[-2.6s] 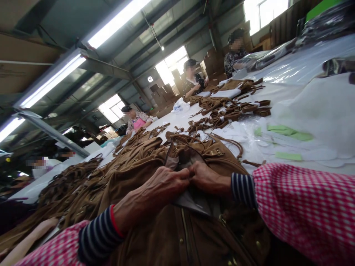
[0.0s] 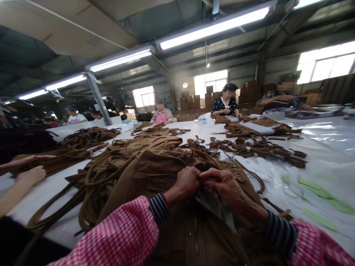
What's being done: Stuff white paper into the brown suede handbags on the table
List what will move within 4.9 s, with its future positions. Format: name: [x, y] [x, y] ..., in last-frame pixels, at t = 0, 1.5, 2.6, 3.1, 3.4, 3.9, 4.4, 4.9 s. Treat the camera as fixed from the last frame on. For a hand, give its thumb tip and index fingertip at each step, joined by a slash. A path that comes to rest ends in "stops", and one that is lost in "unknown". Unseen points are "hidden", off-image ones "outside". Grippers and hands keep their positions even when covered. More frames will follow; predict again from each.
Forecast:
brown suede handbag: [180, 214] [183, 190] hidden [182, 196] [182, 203] [184, 195] [187, 187] [185, 189]
coiled brown strap with white wrap: hidden hidden [262, 145] [263, 180] [266, 234] [270, 228] stops
small thin metal tool: hidden [270, 150] hidden [249, 161] [262, 194] [237, 159] [236, 155] [236, 159]
right hand: [203, 182]/[199, 180] [269, 156]/[262, 147] [276, 142]/[273, 144] [265, 186]/[268, 195] [287, 239]/[292, 244] [241, 175]/[239, 180] [238, 176]/[234, 180] [231, 179]/[229, 183]

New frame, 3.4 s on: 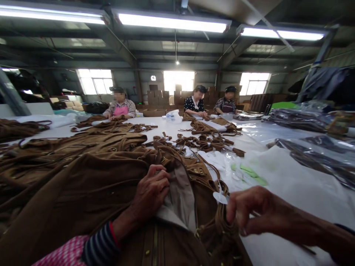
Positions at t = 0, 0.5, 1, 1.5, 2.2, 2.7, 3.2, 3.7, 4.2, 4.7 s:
brown suede handbag: [141, 218] [144, 207] [148, 196] [145, 199] [140, 216] [138, 228] [138, 232] stops
coiled brown strap with white wrap: [223, 225] [226, 218] [226, 218] [226, 218] [226, 218] [215, 214] [214, 219] [212, 217] [206, 223] [208, 224]
small thin metal tool: [221, 189] [201, 157] [199, 153] [199, 156] [196, 159] hidden hidden hidden hidden hidden
left hand: [169, 185]/[169, 190] [164, 182]/[163, 189] [166, 182]/[163, 188] [164, 181]/[162, 188] [164, 184]/[164, 189] [164, 182]/[165, 186] unknown
right hand: [239, 228]/[243, 231] [204, 172]/[202, 177] [201, 173]/[198, 177] [195, 178]/[194, 182] [199, 171]/[196, 165] [176, 190]/[175, 191] [174, 191]/[172, 194] [171, 193]/[168, 191] [170, 196]/[169, 198] [171, 195]/[165, 199]

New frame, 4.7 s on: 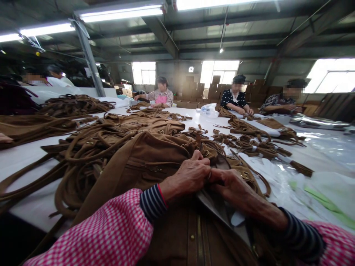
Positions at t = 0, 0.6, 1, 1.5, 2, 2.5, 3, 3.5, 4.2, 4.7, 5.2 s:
coiled brown strap with white wrap: [258, 235] [266, 224] [269, 225] [262, 226] [266, 226] [264, 225] [263, 226] [257, 222] [254, 223] [251, 227] [282, 238]
small thin metal tool: hidden hidden [238, 157] hidden hidden hidden hidden hidden hidden hidden [251, 152]
left hand: [206, 178]/[206, 181] [204, 174]/[206, 174] [204, 161]/[202, 164] [205, 157]/[201, 162] [208, 172]/[209, 170] [213, 175]/[211, 176] [213, 176]/[211, 178] [211, 166]/[206, 169] [208, 170]/[208, 173] [205, 172]/[203, 176] [219, 188]/[222, 182]
right hand: [213, 186]/[206, 188] [220, 181]/[213, 181] [237, 174]/[240, 182] [204, 165]/[204, 170] [208, 165]/[213, 172] [207, 160]/[211, 167] [211, 162]/[210, 166] [213, 161]/[214, 165] [210, 166]/[211, 170] [207, 168]/[209, 175] [255, 165]/[252, 165]

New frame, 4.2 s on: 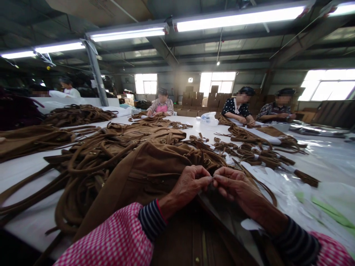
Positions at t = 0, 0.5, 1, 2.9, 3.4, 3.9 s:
brown suede handbag: [186, 218] [184, 218] [188, 224] [198, 208] [194, 204] [192, 215]
coiled brown strap with white wrap: [265, 240] [262, 245] [298, 258] hidden hidden hidden
left hand: [212, 181]/[212, 184] [209, 183]/[208, 188] [224, 201]/[227, 194] [242, 201]/[239, 190] [218, 140]/[215, 140] [207, 144]/[203, 142]
right hand: [215, 176]/[215, 181] [211, 179]/[213, 187] [260, 175]/[257, 176] [236, 159]/[232, 160] [222, 145]/[218, 148] [251, 181]/[249, 185]

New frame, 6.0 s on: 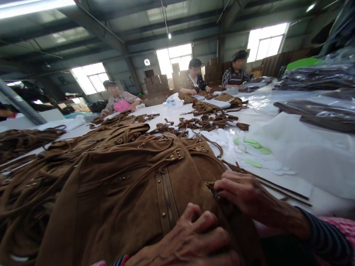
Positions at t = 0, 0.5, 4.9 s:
right hand: [222, 191]/[220, 197] [231, 195]/[231, 208] unknown

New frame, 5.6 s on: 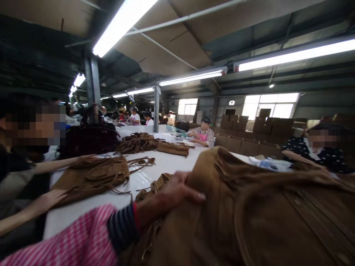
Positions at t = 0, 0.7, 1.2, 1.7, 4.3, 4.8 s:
brown suede handbag: [255, 218] [205, 229] [210, 242] outside outside hidden
left hand: [210, 190]/[205, 177] [168, 198]/[168, 188] [186, 193]/[187, 186] outside unknown

